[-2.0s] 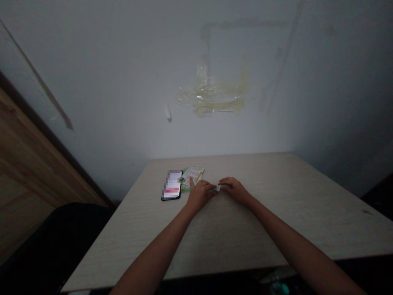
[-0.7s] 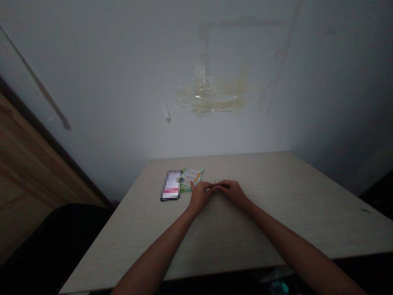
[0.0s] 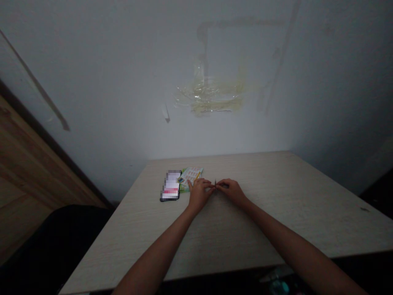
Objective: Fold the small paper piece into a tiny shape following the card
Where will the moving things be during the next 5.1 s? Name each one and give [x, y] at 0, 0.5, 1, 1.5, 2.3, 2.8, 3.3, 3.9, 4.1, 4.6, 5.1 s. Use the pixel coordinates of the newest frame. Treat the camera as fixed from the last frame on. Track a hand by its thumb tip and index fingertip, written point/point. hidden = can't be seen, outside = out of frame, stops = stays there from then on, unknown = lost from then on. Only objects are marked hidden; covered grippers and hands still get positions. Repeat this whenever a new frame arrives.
right hand: [217, 186]/[216, 186] [219, 187]/[218, 186] [221, 189]/[216, 188] [220, 192]/[216, 192] [219, 192]/[216, 190] [218, 193]/[215, 194] [219, 193]/[215, 194] [220, 193]/[216, 193] [219, 193]/[216, 193] stops

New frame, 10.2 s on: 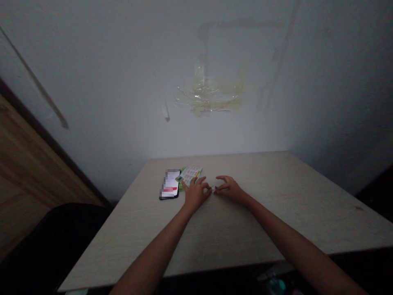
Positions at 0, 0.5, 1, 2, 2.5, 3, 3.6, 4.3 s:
right hand: [216, 192]/[215, 190] [216, 192]/[216, 191] [217, 190]/[215, 184] [217, 191]/[215, 187] [218, 189]/[217, 184] [218, 186]/[217, 185] stops

